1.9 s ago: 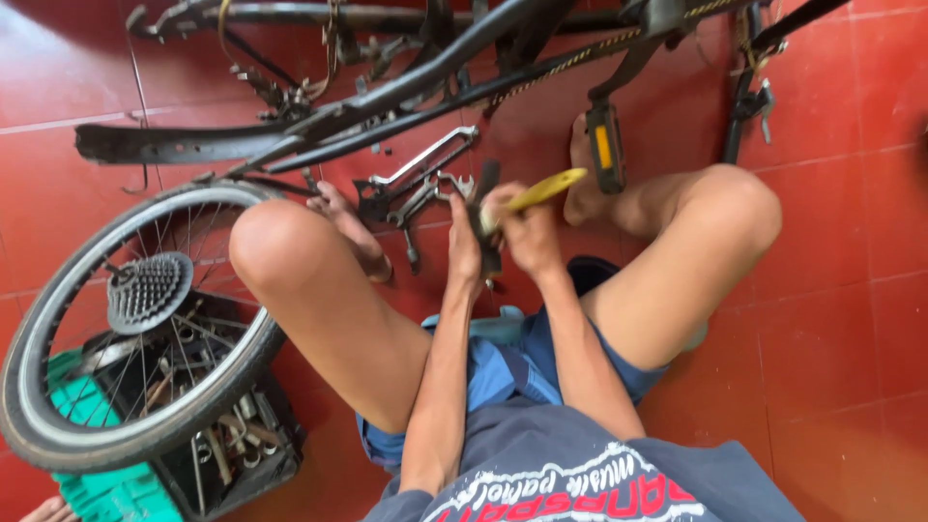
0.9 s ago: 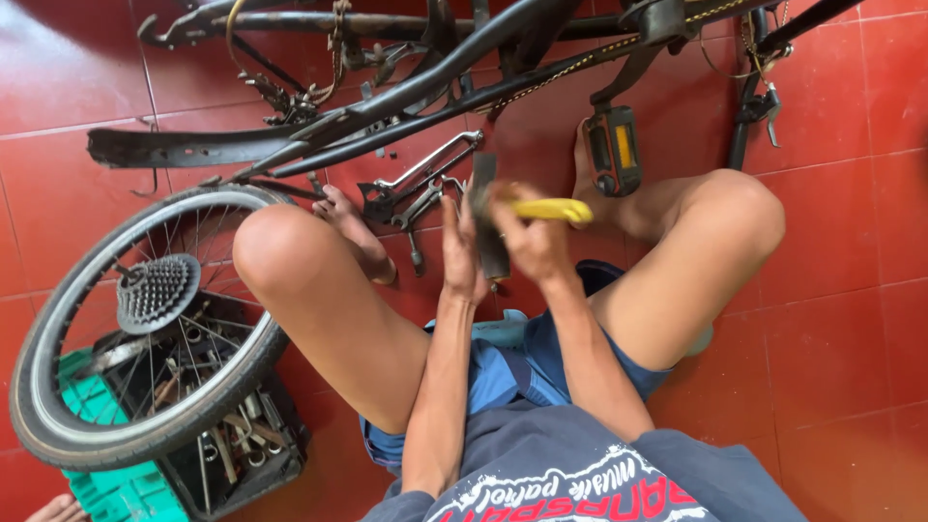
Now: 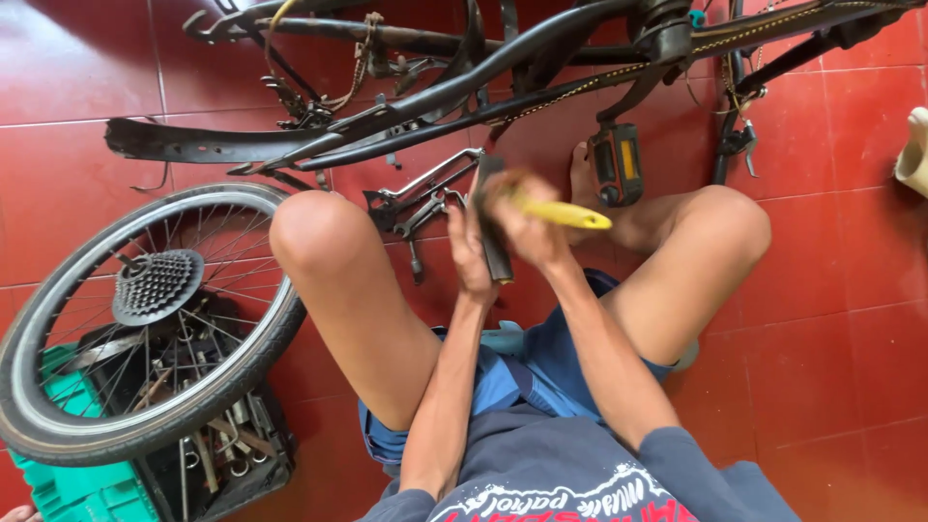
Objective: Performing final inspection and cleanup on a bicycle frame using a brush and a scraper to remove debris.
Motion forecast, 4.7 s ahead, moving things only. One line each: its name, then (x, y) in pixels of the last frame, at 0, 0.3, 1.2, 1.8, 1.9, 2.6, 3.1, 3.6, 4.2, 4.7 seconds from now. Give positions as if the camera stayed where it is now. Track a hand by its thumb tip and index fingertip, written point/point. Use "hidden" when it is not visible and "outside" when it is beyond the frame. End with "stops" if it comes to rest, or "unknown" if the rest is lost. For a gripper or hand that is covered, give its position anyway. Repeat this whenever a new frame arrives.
yellow-handled paintbrush: (539, 209) (548, 205) (537, 219) (533, 218) (533, 218) (513, 246) (532, 235) (540, 232) (532, 232) (600, 205)
gray strip of sandpaper: (490, 220) (487, 228) (487, 232) (484, 228) (488, 225) (490, 219) (484, 230) (476, 237) (481, 227) (489, 220)
left hand: (448, 211)/(477, 172) (432, 210)/(479, 168) (434, 198)/(485, 168) (435, 201)/(484, 170) (443, 200)/(491, 172) (432, 201)/(479, 173) (428, 204)/(479, 166) (434, 195)/(489, 163) (428, 193)/(488, 166) (451, 194)/(489, 163)
right hand: (492, 202)/(488, 187) (497, 200)/(493, 187) (498, 217)/(497, 204) (494, 221)/(491, 212) (497, 202)/(498, 195) (480, 236)/(478, 225) (489, 222)/(489, 212) (488, 229)/(484, 218) (501, 213)/(501, 206) (569, 167)/(565, 150)

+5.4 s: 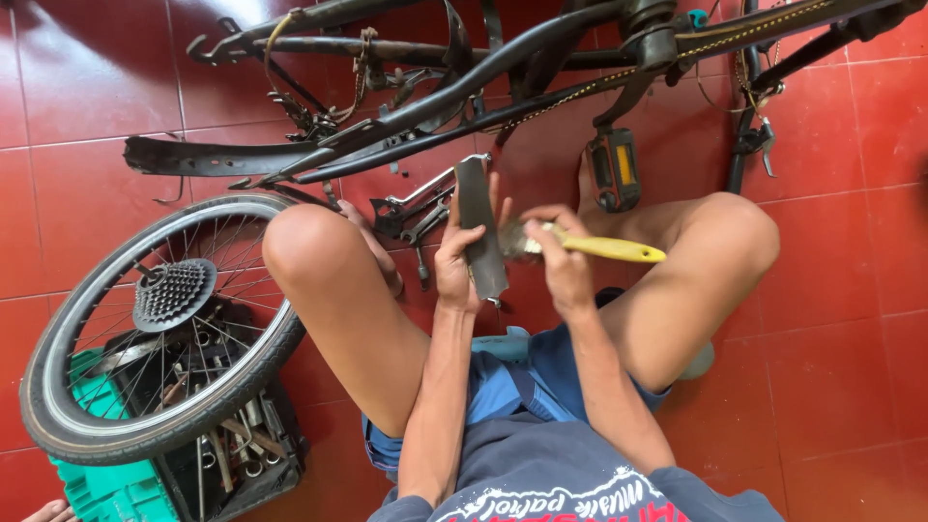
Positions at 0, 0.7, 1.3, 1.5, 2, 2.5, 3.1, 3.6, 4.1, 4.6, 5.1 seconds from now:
yellow-handled paintbrush: (577, 244) (512, 254) (532, 253) (524, 254) (588, 248) (527, 249) (542, 219) (586, 173) (472, 262) outside outside
gray strip of sandpaper: (478, 228) (448, 220) (452, 214) (453, 225) (453, 205) (457, 219) (486, 228) (516, 158) outside outside outside
left hand: (485, 228)/(459, 172) (420, 217)/(449, 189) (448, 209)/(461, 170) (460, 210)/(466, 172) (453, 196)/(449, 154) (449, 202)/(461, 171) (465, 227)/(492, 202) (546, 160)/(568, 155) outside outside outside
right hand: (529, 224)/(523, 213) (473, 224)/(469, 211) (489, 247)/(485, 250) (486, 256)/(482, 263) (530, 236)/(518, 234) (494, 250)/(487, 254) (504, 187)/(503, 181) (557, 194)/(552, 191) (470, 278)/(474, 276) outside outside

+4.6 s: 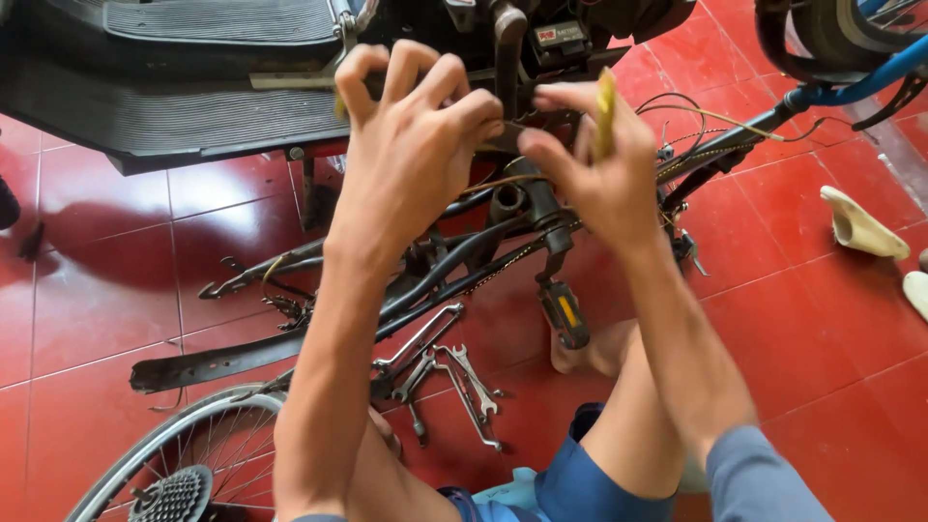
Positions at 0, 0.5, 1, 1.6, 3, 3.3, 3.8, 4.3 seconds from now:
yellow-handled paintbrush: (603, 123) (587, 64) (589, 65) (594, 79) (595, 76) (595, 75) (599, 80) (598, 72)
gray strip of sandpaper: (428, 113) (435, 52) (434, 45) (435, 47) (439, 51) (433, 48) (440, 54) (445, 58)
left hand: (492, 119)/(488, 122) (459, 80)/(425, 57) (485, 68)/(487, 58) (497, 63)/(499, 51) (488, 62)/(492, 52) (481, 58)/(482, 44) (486, 56)/(487, 37) (493, 56)/(501, 44)
right hand: (528, 144)/(544, 115) (521, 68)/(529, 70) (522, 71)/(530, 74) (532, 64)/(540, 75) (536, 58)/(543, 70) (531, 58)/(539, 64) (538, 53)/(547, 66) (549, 41)/(553, 58)

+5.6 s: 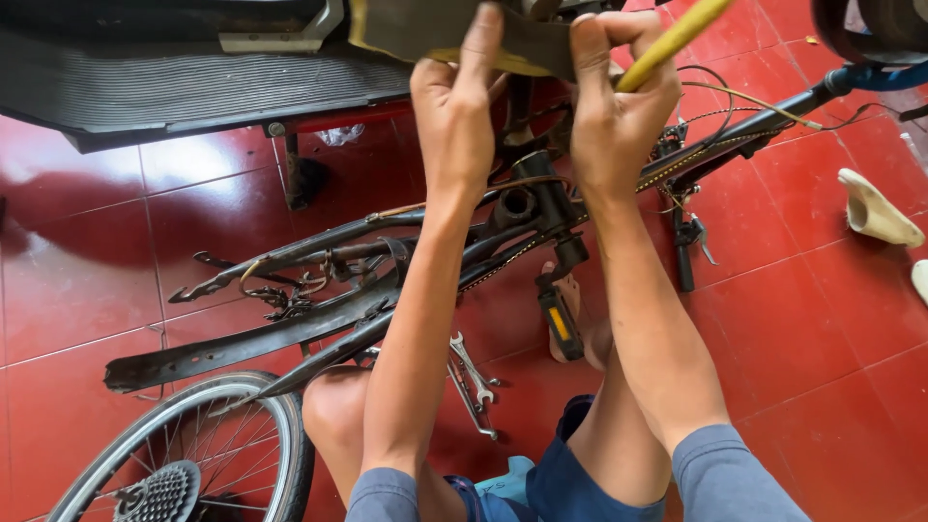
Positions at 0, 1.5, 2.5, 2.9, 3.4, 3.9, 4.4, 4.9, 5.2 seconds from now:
yellow-handled paintbrush: (647, 64) (641, 61) (670, 61) (712, 124) (676, 174) (614, 162) (646, 136) (553, 148) (550, 139)
gray strip of sandpaper: (461, 32) (464, 33) (513, 40) (552, 74) (447, 51) (480, 58) (474, 69) (468, 73) (465, 74)
left hand: (493, 28)/(513, 33) (484, 31)/(510, 57) (539, 42)/(548, 53) (538, 68)/(537, 43) (473, 75)/(471, 38) (500, 78)/(528, 59) (494, 94)/(533, 64) (486, 88)/(500, 105) (484, 88)/(505, 102)
right hand: (587, 22)/(588, 42) (586, 11)/(586, 34) (638, 12)/(635, 36) (674, 71)/(658, 95) (650, 134)/(627, 84) (581, 118)/(600, 81) (626, 101)/(644, 55) (532, 113)/(544, 71) (530, 99)/(545, 48)

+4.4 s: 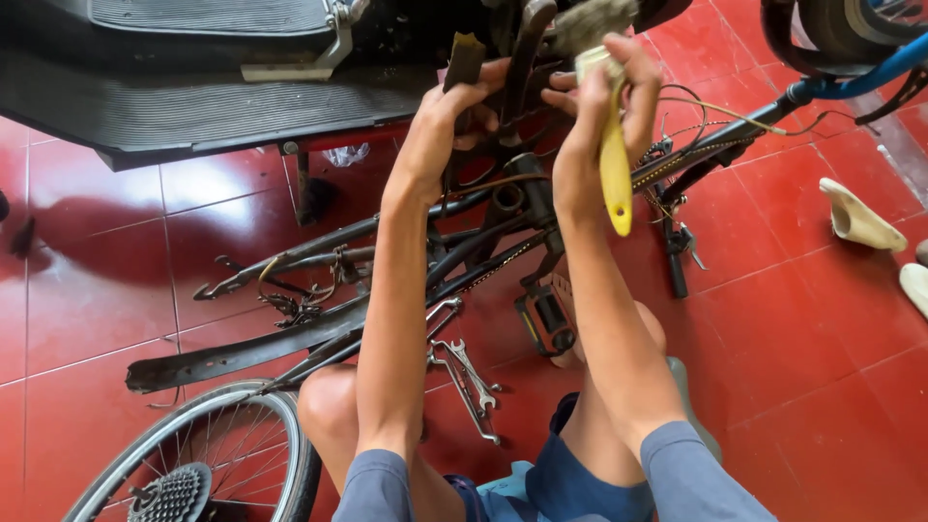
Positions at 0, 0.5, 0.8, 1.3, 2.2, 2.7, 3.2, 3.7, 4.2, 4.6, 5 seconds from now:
yellow-handled paintbrush: (608, 116) (531, 132) (529, 125) (576, 128) (592, 132) (593, 131) (593, 131) (601, 151) (489, 214) (457, 357) (453, 390)
gray strip of sandpaper: (461, 73) (456, 77) (454, 78) (454, 77) (462, 43) (473, 51) (495, 47) (380, 124) (418, 243) (430, 389) (410, 354)
left hand: (479, 93)/(513, 67) (472, 89)/(486, 104) (471, 89)/(490, 102) (471, 87)/(505, 69) (499, 28)/(521, 39) (539, 59)/(529, 34) (545, 42)/(511, 32) (300, 82)/(371, 41) (415, 197)/(439, 225) (439, 350)/(431, 355) (434, 363)/(427, 363)
right hand: (588, 88)/(599, 47) (510, 104)/(518, 66) (509, 92)/(517, 47) (571, 88)/(587, 51) (585, 85)/(569, 69) (584, 88)/(571, 71) (581, 90)/(570, 72) (625, 121)/(599, 67) (452, 245)/(457, 216) (433, 377)/(435, 365) (443, 393)/(451, 374)

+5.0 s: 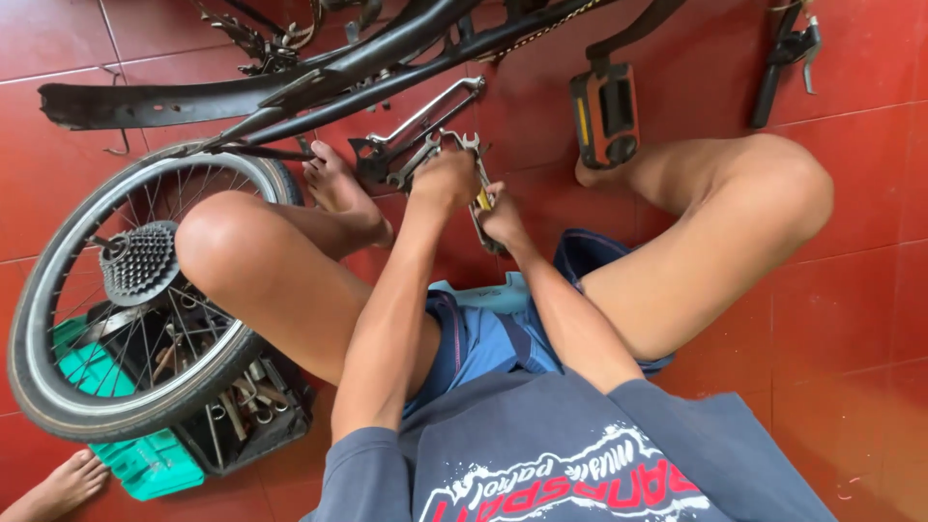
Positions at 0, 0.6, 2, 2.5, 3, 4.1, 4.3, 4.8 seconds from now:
yellow-handled paintbrush: (484, 210) (508, 221) stops
gray strip of sandpaper: (447, 162) (524, 141) hidden outside outside hidden hidden hidden
left hand: (474, 179)/(464, 177) (542, 122)/(524, 124) unknown
right hand: (474, 212)/(486, 193) (557, 121)/(501, 135) unknown

